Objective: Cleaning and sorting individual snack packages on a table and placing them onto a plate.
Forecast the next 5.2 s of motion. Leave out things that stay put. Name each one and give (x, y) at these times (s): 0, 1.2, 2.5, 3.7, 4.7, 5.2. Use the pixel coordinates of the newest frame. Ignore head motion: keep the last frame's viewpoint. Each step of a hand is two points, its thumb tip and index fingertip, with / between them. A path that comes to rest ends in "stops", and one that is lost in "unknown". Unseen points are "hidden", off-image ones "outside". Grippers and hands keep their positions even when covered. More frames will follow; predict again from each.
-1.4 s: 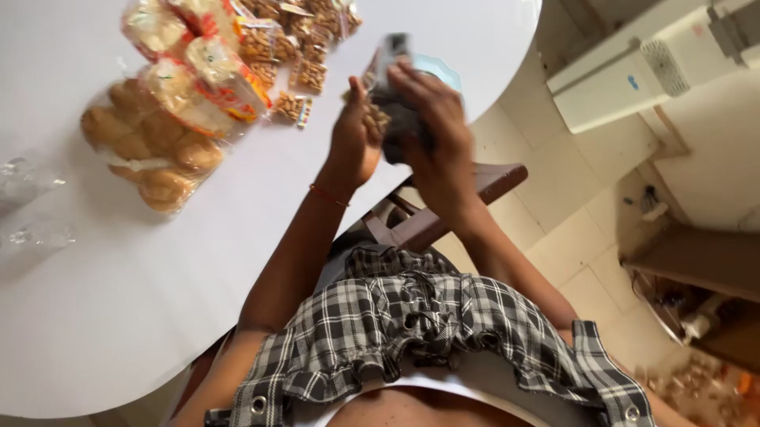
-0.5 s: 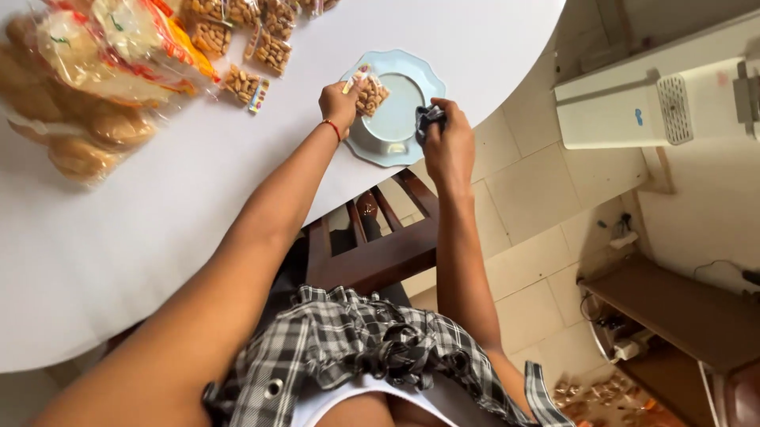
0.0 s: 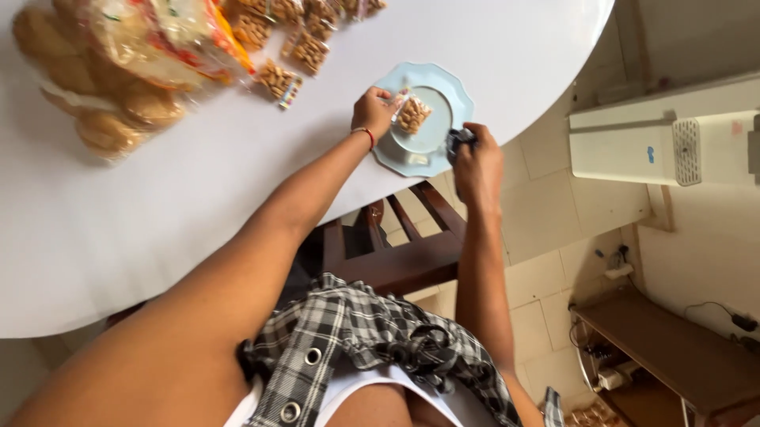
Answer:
grey cloth: (458, 142) (466, 189) (158, 251) (194, 248) (274, 230) (248, 232)
peanut packet with white label: (410, 114) (407, 140) stops
peanut packet with yellow label: (279, 82) (297, 136) (131, 140) (121, 156) (234, 179) (178, 153)
left hand: (400, 100)/(387, 98) (294, 127)/(285, 119) (61, 167)/(163, 137) outside/(139, 117) (130, 196)/(168, 103) (87, 164)/(164, 77)
right hand: (469, 144)/(468, 125) (474, 177)/(474, 163) (188, 279)/(133, 249) (223, 270)/(173, 230) (258, 184)/(267, 145) (248, 216)/(247, 176)

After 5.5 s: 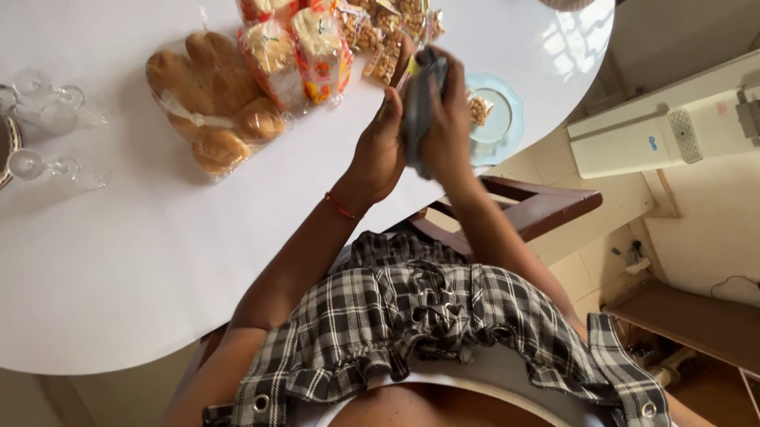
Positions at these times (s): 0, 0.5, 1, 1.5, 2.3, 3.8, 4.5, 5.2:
grey cloth: (420, 109) (397, 150) (379, 123) (391, 92) (394, 164) (439, 158) (490, 158) (544, 112)
peanut packet with yellow label: (408, 71) (370, 52) (371, 62) (389, 63) (395, 96) hidden (467, 81) (498, 81)
left hand: (381, 88)/(410, 53) (336, 60)/(339, 6) (345, 82)/(371, 56) (356, 81)/(372, 66) (334, 61)/(370, 40) (451, 119)/(453, 72) (434, 49)/(461, 56) (495, 87)/(492, 79)
right hand: (429, 78)/(431, 51) (414, 149)/(402, 97) (387, 133)/(384, 91) (391, 106)/(399, 85) (411, 122)/(400, 116) (450, 129)/(438, 120) (499, 159)/(497, 141) (559, 108)/(561, 88)

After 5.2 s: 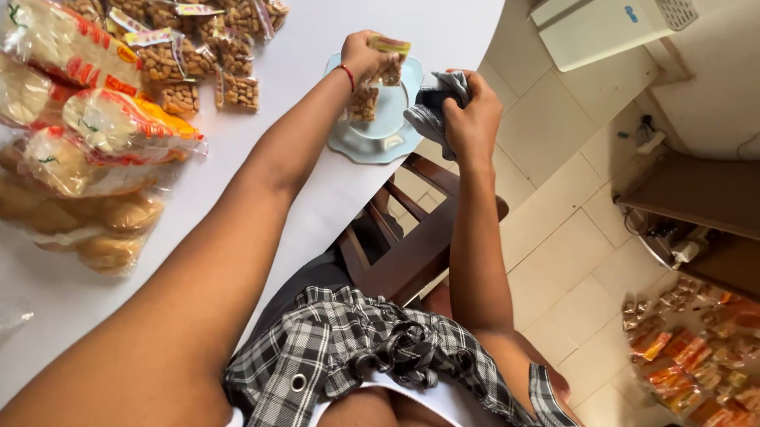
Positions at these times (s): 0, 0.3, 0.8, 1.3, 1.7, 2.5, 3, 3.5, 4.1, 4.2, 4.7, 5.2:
grey cloth: (437, 109) (439, 108) (433, 119) (427, 116) (398, 146) (388, 140) (272, 234) (212, 233) (277, 264) (271, 250) (257, 313) (257, 254)
peanut packet with yellow label: (387, 62) (386, 70) (382, 87) (398, 92) stops
peanut packet with yellow-green label: hidden hidden hidden hidden (247, 34) (215, 115) (208, 240) (179, 272) (141, 312) (130, 310) (169, 278) (197, 268)
small clear peanut packet: (237, 93) (237, 93) (237, 93) (237, 93) (238, 103) (239, 128) (75, 344) stops
left hand: (397, 56)/(391, 45) (393, 62)/(383, 53) (376, 85)/(359, 61) (273, 121)/(257, 96) (262, 50)/(261, 26) (247, 124)/(244, 117) (171, 242)/(208, 206) (170, 269)/(207, 224) (89, 339)/(98, 275) (76, 353)/(104, 277) (143, 283)/(157, 252) (186, 290)/(207, 231)
right hand: (454, 102)/(451, 73) (458, 102)/(452, 73) (451, 107)/(447, 81) (437, 100)/(436, 78) (404, 138)/(400, 116) (393, 135)/(391, 114) (282, 229)/(281, 185) (222, 220)/(218, 197) (289, 258)/(277, 213) (278, 237)/(271, 198) (249, 322)/(246, 241) (259, 240)/(252, 203)

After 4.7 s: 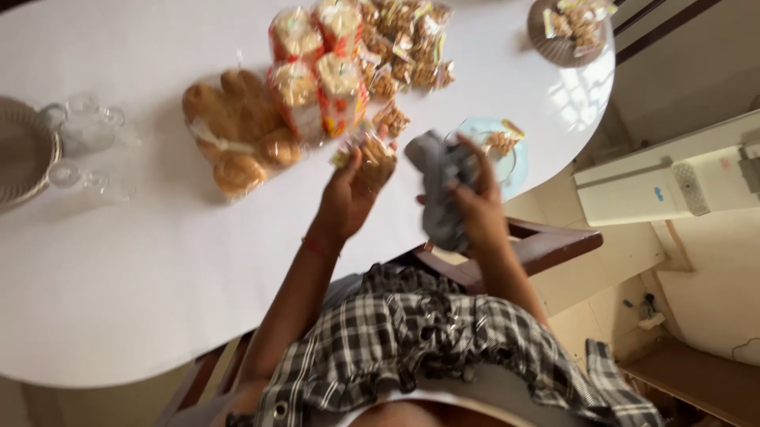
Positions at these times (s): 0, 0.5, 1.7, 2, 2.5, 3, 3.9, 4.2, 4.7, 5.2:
grey cloth: (442, 187) (421, 174) (428, 160) (393, 188) (425, 176) (397, 178) (423, 149) (385, 191) (412, 197) (418, 201)
peanut packet with yellow-green label: (368, 160) (402, 152) (400, 170) (370, 139) (358, 143) (372, 153) (412, 163) (353, 138) (409, 134) (331, 141)
left hand: (354, 154)/(371, 140) (398, 158)/(414, 135) (403, 170)/(421, 160) (363, 137)/(388, 132) (355, 148)/(360, 148) (379, 148)/(404, 130) (399, 162)/(434, 149) (342, 150)/(379, 152) (373, 152)/(388, 120) (346, 155)/(351, 133)
right hand: (443, 185)/(458, 135) (432, 161)/(436, 137) (434, 157)/(436, 135) (395, 204)/(394, 176) (445, 159)/(451, 135) (413, 169)/(414, 154) (433, 154)/(426, 143) (396, 178)/(391, 171) (420, 160)/(421, 146) (432, 185)/(422, 164)

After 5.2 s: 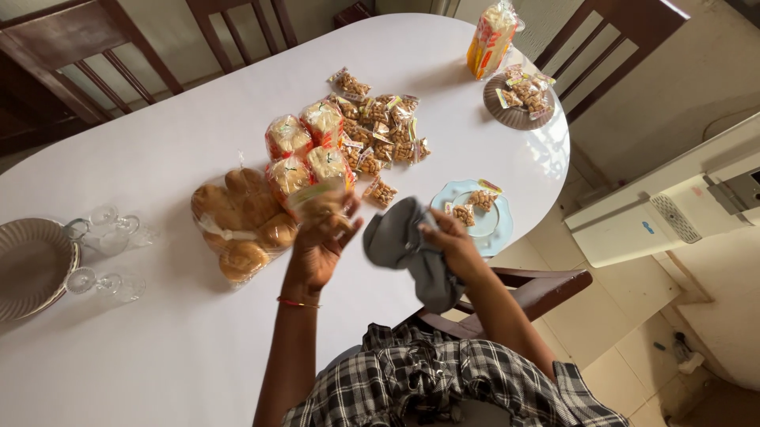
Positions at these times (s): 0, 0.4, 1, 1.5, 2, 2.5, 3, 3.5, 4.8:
grey cloth: (410, 249) (421, 222) (403, 224) (382, 213) (397, 255) (375, 238) (389, 227) (385, 233) (376, 219)
peanut packet with yellow-green label: (323, 208) (328, 202) (409, 233) (393, 223) (379, 214) (354, 194) (364, 181) (356, 203) (348, 231)
left hand: (337, 218)/(341, 198) (319, 215)/(322, 184) (393, 239)/(403, 218) (360, 201)/(390, 189) (365, 205)/(397, 198) (347, 183)/(366, 179) (362, 174)/(380, 175) (344, 190)/(374, 181) (356, 231)/(381, 224)
right hand: (419, 232)/(408, 215) (433, 203)/(433, 185) (412, 211)/(401, 201) (372, 230)/(391, 194) (394, 245)/(405, 214) (379, 232)/(384, 214) (391, 223)/(386, 203) (391, 249)/(380, 224) (382, 252)/(374, 245)

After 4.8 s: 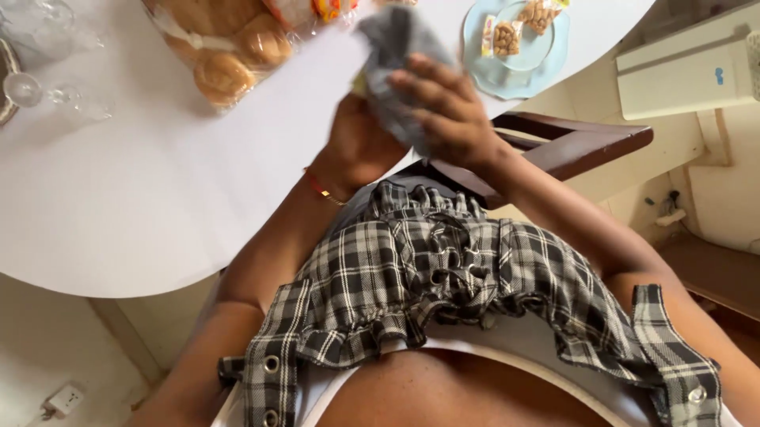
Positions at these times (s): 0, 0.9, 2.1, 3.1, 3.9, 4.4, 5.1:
grey cloth: (401, 71) (460, 108) (497, 82) (418, 74) (603, 104) (612, 103) (592, 105)
peanut packet with yellow-green label: (360, 85) (419, 73) (402, 56) (398, 68) (519, 75) (571, 38) (555, 58)
left hand: (371, 87)/(407, 80) (390, 53)/(412, 43) (369, 31)/(418, 20) (386, 43)/(439, 36) (519, 58)/(531, 50) (576, 40)/(582, 36) (567, 47)/(575, 48)
right hand: (403, 122)/(394, 111) (436, 75)/(436, 61) (522, 24)/(498, 17) (444, 39)/(456, 6) (643, 61)/(646, 58) (637, 68)/(638, 58) (605, 79)/(606, 58)

